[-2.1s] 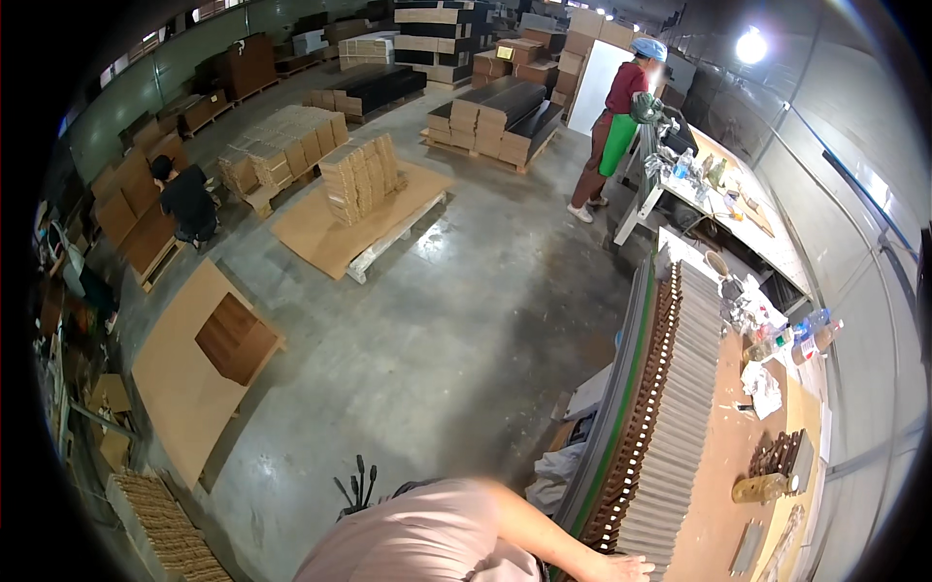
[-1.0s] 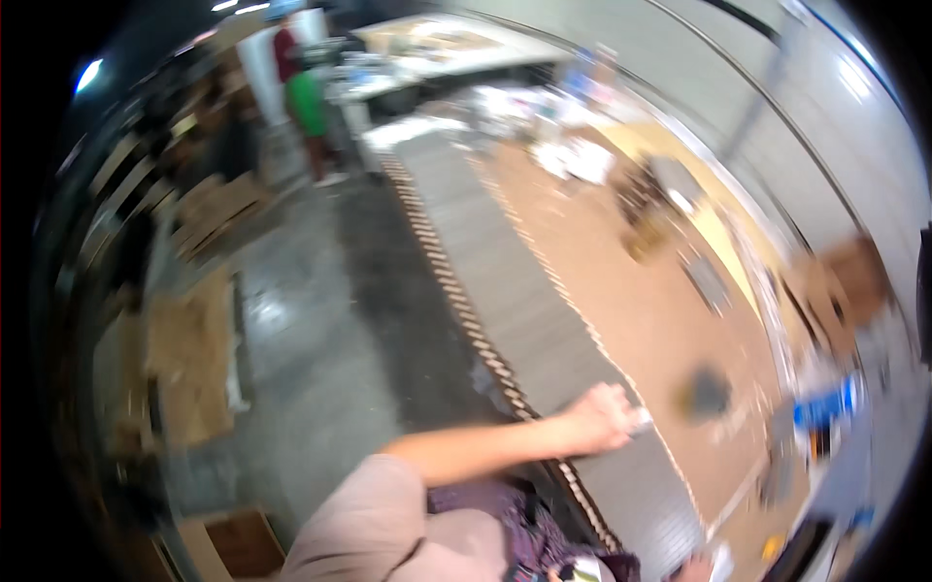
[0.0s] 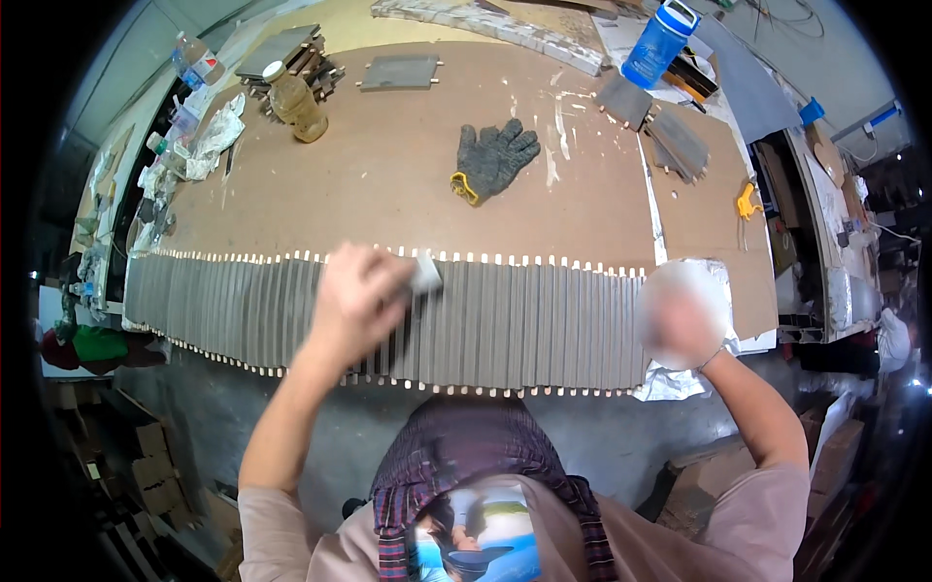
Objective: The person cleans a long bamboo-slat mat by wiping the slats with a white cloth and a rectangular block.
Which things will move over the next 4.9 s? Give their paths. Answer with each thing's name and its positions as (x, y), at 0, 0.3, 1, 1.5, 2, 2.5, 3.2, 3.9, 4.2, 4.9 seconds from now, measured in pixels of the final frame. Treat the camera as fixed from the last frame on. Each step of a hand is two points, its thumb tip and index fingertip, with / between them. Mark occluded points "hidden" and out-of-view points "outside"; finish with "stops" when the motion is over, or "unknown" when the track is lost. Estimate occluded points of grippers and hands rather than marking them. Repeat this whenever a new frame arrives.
small grey rectangular block: (422, 274) (406, 242) (456, 236) (508, 255) (478, 275) (351, 258) (298, 253) (343, 238) (357, 237) (349, 315)
crumpled white cloth: (670, 381) (668, 379) (671, 376) (687, 350) (682, 364) (677, 376) (673, 376) stops
left hand: (398, 297)/(412, 269) (392, 266)/(404, 240) (435, 260)/(442, 234) (494, 270)/(489, 255) (456, 281)/(458, 275) (338, 279)/(336, 264) (292, 274)/(286, 250) (333, 260)/(336, 234) (341, 257)/(347, 229) (336, 334)/(338, 306)

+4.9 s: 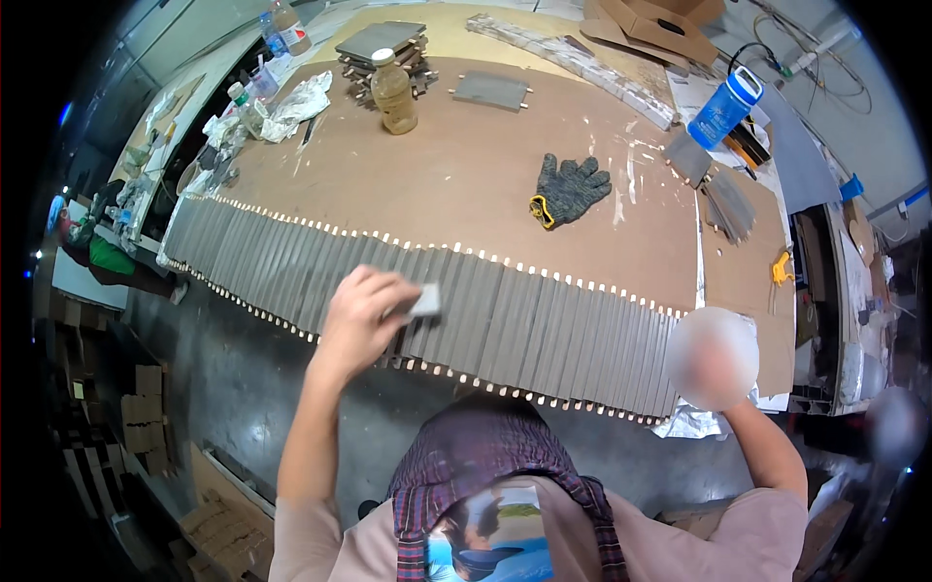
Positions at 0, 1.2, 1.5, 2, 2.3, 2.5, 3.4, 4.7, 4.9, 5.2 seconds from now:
small grey rectangular block: (422, 301) (487, 267) (483, 285) (492, 311) (491, 298) (480, 259) (536, 332) (570, 325) (541, 399) (576, 342)
left hand: (403, 316)/(414, 289) (466, 283)/(480, 252) (460, 311)/(473, 273) (463, 331)/(480, 295) (469, 306)/(486, 274) (461, 281)/(473, 247) (513, 337)/(534, 306) (546, 343)/(565, 313) (520, 401)/(545, 375) (557, 352)/(578, 326)

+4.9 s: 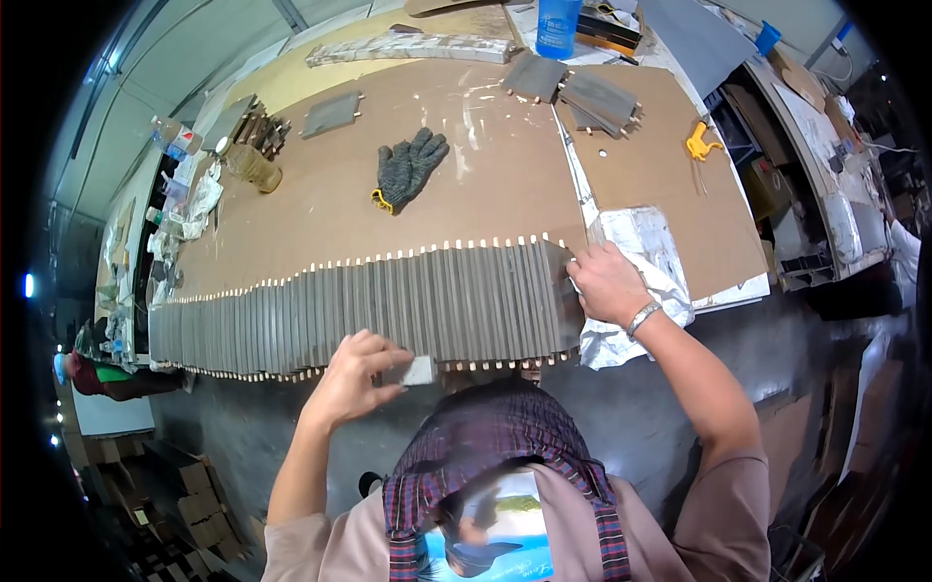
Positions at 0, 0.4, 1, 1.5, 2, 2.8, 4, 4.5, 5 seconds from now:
small grey rectangular block: (415, 371) (425, 308) (471, 293) (486, 252) (518, 249) hidden (493, 198) (432, 255) hidden
left hand: (397, 378)/(408, 348) (412, 324)/(417, 294) (451, 312)/(464, 283) (467, 280)/(478, 248) (498, 275)/(512, 245) (588, 279)/(588, 267) (479, 219)/(484, 193) (424, 276)/(424, 254) (425, 231)/(428, 206)
right hand: (587, 284)/(585, 280) (587, 283)/(584, 278) (584, 285)/(580, 279) (583, 286)/(579, 278) (584, 288)/(580, 280) (601, 261)/(593, 239) (567, 289)/(567, 280) (556, 286)/(560, 257) (555, 292)/(559, 273)

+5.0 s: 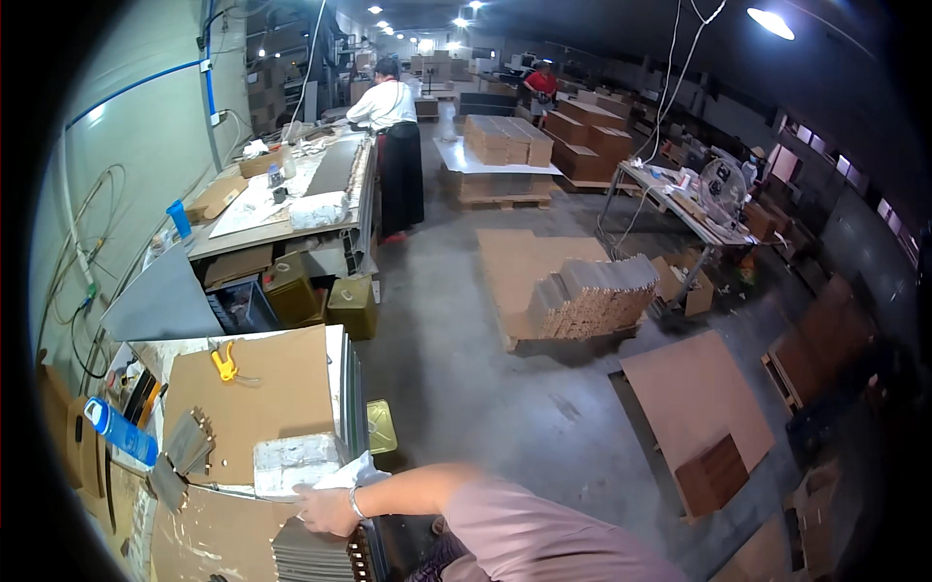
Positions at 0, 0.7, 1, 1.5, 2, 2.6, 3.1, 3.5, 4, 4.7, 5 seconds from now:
crumpled white cloth: (354, 476) (350, 475) (351, 476) (352, 476) (354, 478) (352, 481) (345, 487) (340, 492) (338, 495) (382, 485) (381, 488)
right hand: (329, 528)/(315, 522) (326, 532)/(314, 524) (326, 532)/(313, 522) (327, 532)/(312, 523) (328, 532)/(313, 522) (329, 533)/(312, 524) (331, 541)/(317, 531) (336, 552)/(314, 543) (340, 551)/(323, 544) (340, 507)/(330, 508) (339, 503)/(327, 504)

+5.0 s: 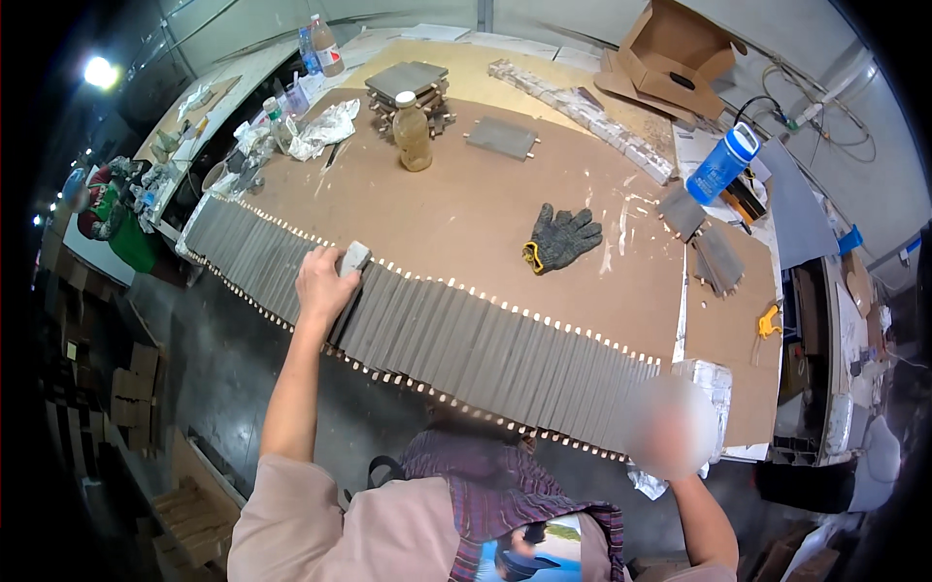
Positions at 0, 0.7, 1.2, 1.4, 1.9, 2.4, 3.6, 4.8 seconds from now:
small grey rectangular block: (354, 259) (390, 279) (435, 279) (438, 263) (395, 362) (406, 345) (335, 243) (349, 284)
crumpled white cloth: (650, 482) (648, 483) (647, 482) (646, 483) (647, 483) (649, 481) (556, 545) (530, 482)
left hand: (359, 276)/(348, 259) (382, 295)/(382, 269) (418, 286)/(429, 264) (419, 278)/(428, 254) (378, 376)/(388, 349) (388, 364)/(396, 334) (325, 261)/(328, 241) (338, 292)/(342, 268)
right hand: (649, 431)/(653, 418) (651, 430)/(652, 414) (645, 426)/(646, 410) (643, 423)/(646, 404) (637, 427)/(643, 401) (638, 427)/(644, 405) (556, 545)/(568, 543) (526, 483)/(539, 478)

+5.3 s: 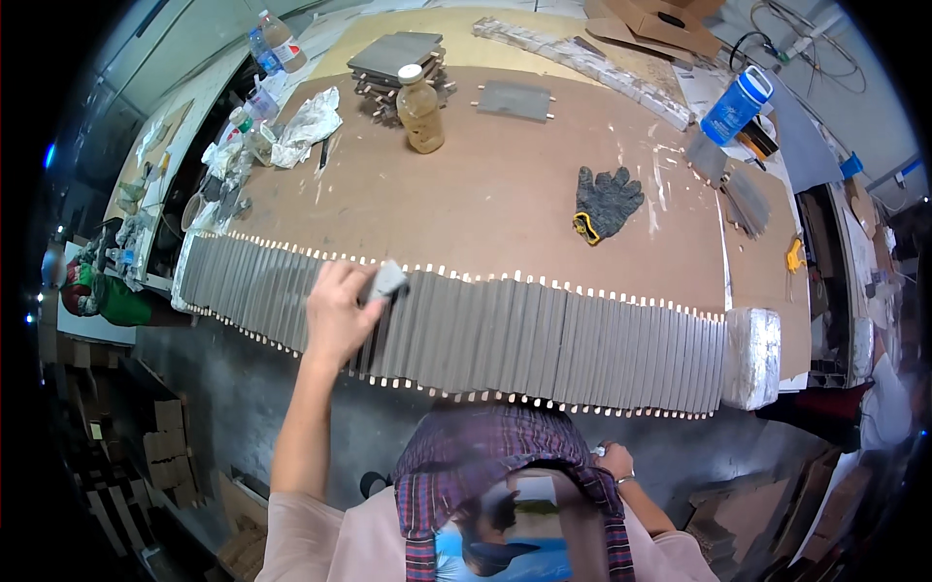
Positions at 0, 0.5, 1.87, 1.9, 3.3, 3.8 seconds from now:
small grey rectangular block: (386, 282) (408, 269) hidden hidden hidden hidden
crumpled white cloth: (597, 453) hidden (587, 475) stops
left hand: (379, 301)/(376, 272) (402, 293)/(395, 263) (356, 293)/(345, 274) stops
right hand: (591, 457)/(602, 448) (590, 458)/(600, 454) (572, 446)/(573, 445) stops

